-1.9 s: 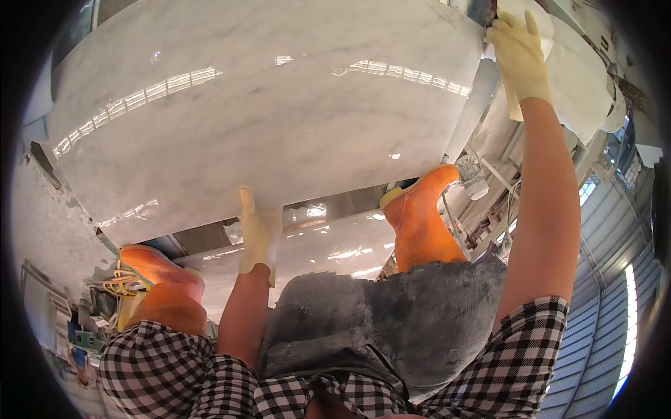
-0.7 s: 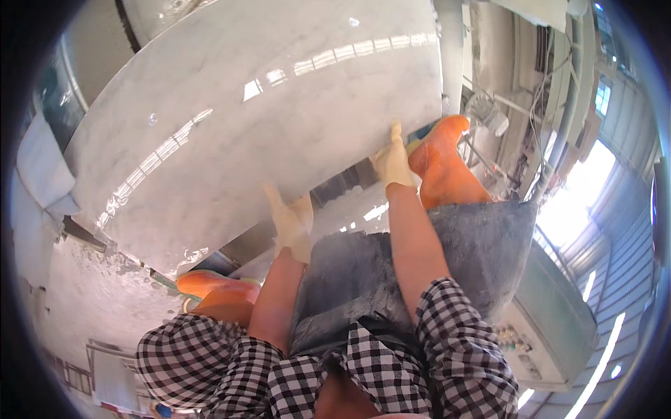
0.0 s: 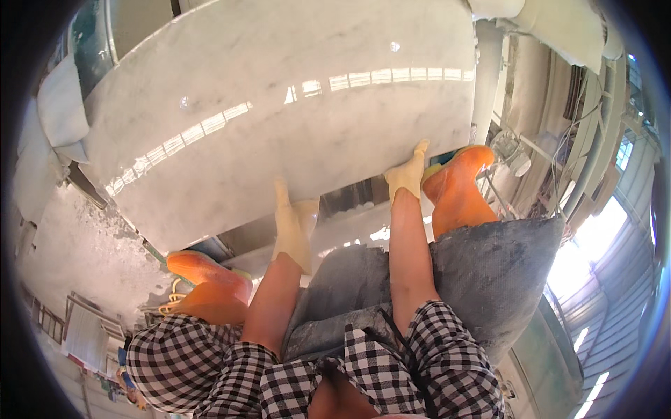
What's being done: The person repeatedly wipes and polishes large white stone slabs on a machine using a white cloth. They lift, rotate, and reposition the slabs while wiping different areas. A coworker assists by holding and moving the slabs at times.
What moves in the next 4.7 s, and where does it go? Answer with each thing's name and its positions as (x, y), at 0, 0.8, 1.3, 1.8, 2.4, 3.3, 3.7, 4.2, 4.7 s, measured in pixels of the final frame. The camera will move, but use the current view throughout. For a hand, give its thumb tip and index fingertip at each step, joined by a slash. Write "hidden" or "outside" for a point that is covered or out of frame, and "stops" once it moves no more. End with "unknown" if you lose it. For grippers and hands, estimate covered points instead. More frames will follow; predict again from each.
large white marble slab: (288, 115) (282, 95) (274, 93) (270, 93) (282, 103) (284, 105) (283, 98) (248, 107) (284, 74)
white cloth cover: (498, 8) (498, 8) (498, 8) (498, 8) (498, 8) outside outside outside outside
left hand: (277, 178)/(287, 171) (298, 178)/(318, 174) (315, 159)/(328, 154) (309, 172)/(311, 162) (285, 175)/(296, 174) (297, 180)/(301, 173) (308, 177)/(314, 172) (240, 9)/outside (181, 23)/(179, 7)
right hand: (427, 138)/(409, 131) (420, 143)/(423, 136) (440, 122)/(426, 121) (417, 130)/(406, 127) (431, 64)/(436, 72) (484, 7)/outside (428, 144)/(426, 153) (444, 34)/(433, 17) outside

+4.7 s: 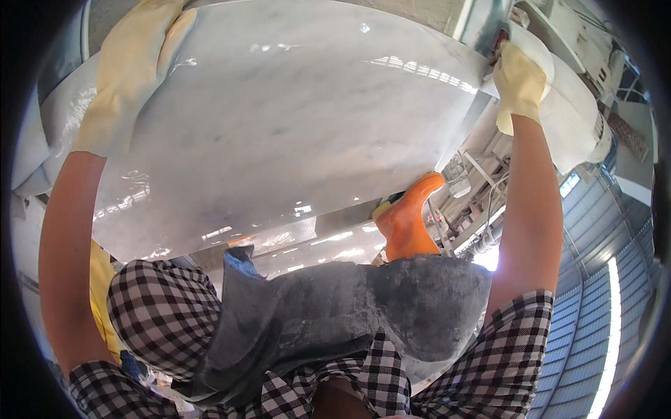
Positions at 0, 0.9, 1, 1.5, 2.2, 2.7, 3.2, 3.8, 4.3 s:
left hand: (182, 15)/outside (200, 21)/(198, 3) (193, 20)/outside (200, 19)/outside (150, 5)/outside unknown
right hand: (504, 57)/(505, 50) (505, 46)/(508, 40) (500, 45)/(502, 38) (503, 50)/(505, 53) (309, 66)/(326, 31) (305, 63)/(327, 30) (305, 54)/(328, 20) (303, 54)/(322, 23) (317, 57)/(334, 28)

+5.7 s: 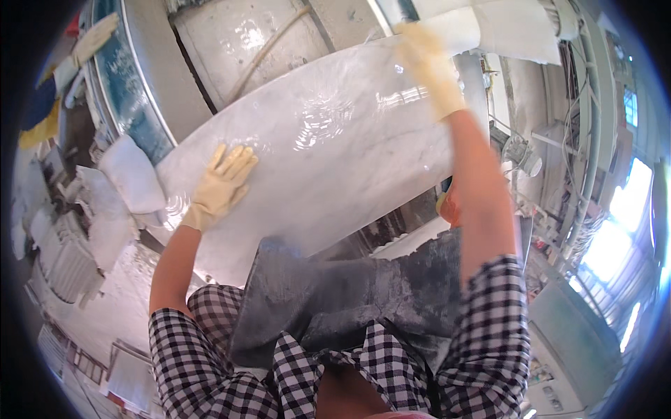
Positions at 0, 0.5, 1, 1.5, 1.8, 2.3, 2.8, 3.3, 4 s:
white cloth cover: (453, 31) (453, 41) (438, 15) (443, 9) (448, 16) (442, 26) stops
left hand: (242, 185)/(251, 157) (232, 200)/(242, 175) (249, 182)/(259, 157) (247, 178)/(257, 155) (247, 181)/(257, 158) (253, 165)/(261, 141) (228, 173)/(235, 149) (223, 177)/(217, 154) (307, 251)/(297, 243)
right hand: (396, 49)/(395, 34) (458, 11)/outside (436, 27)/(435, 15) (430, 29)/(437, 28) (427, 35)/(433, 31) (353, 147)/(379, 122) (332, 151)/(341, 128) (326, 150)/(324, 141) (379, 161)/(368, 163)

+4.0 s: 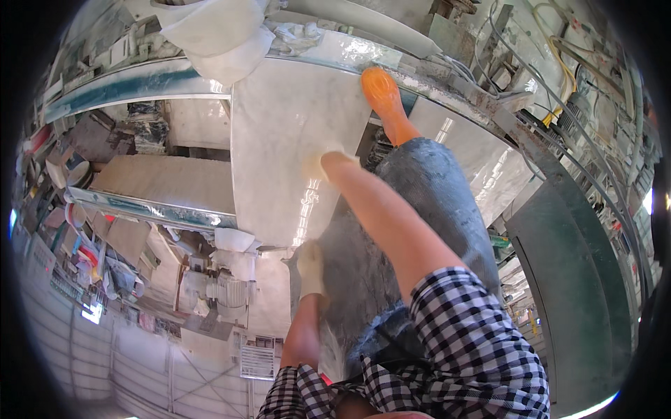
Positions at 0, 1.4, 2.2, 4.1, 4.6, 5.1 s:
left hand: (316, 245)/(315, 239) (318, 325)/(318, 321) (309, 348)/(306, 342) (221, 330)/(209, 336) (228, 331)/(212, 336) (226, 339)/(202, 341)
right hand: (314, 178)/(319, 172) (607, 297)/(632, 283) (486, 318)/(492, 310) (445, 327)/(455, 319) (432, 329)/(441, 318) (415, 264)/(420, 252)

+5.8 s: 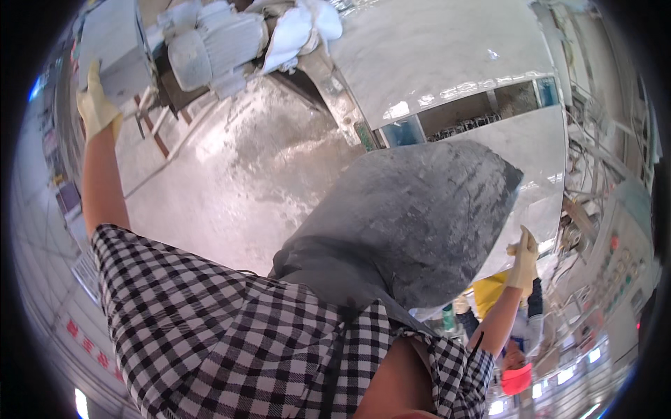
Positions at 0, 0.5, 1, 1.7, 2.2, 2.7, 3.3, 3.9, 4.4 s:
large white marble slab: (446, 52) (446, 52) (446, 52) (446, 52) (446, 52) (446, 52) (395, 69) (392, 83) (425, 55)
left hand: (109, 72)/(89, 67) (105, 86)/(83, 62) unknown
right hand: (525, 232)/(521, 229) (344, 265)/(345, 258) (369, 234)/(364, 232) (369, 236)/(374, 228) (434, 129)/(447, 120) (455, 126)/(457, 117) (480, 87)/(486, 93) (489, 92)/(487, 95) (478, 95)/(473, 96)

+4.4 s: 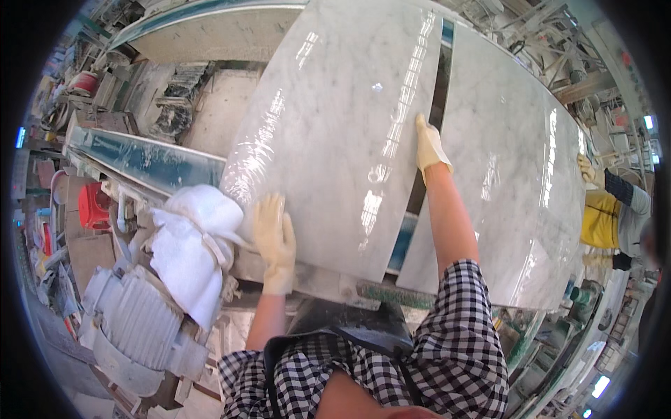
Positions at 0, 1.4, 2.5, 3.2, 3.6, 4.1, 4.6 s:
large white marble slab: (341, 136) (341, 172) stops
left hand: (286, 215)/(282, 198) (258, 320)/(259, 316) (289, 356)/(287, 350) (254, 371)/(259, 371) (251, 367)/(253, 363) (262, 367)/(258, 359) (288, 363)/(287, 355)
right hand: (420, 117)/(414, 124) (415, 346)/(414, 343) (440, 348)/(441, 344) (392, 348)/(394, 342) (390, 356)/(391, 352) (417, 359)/(418, 354) (442, 346)/(440, 342)

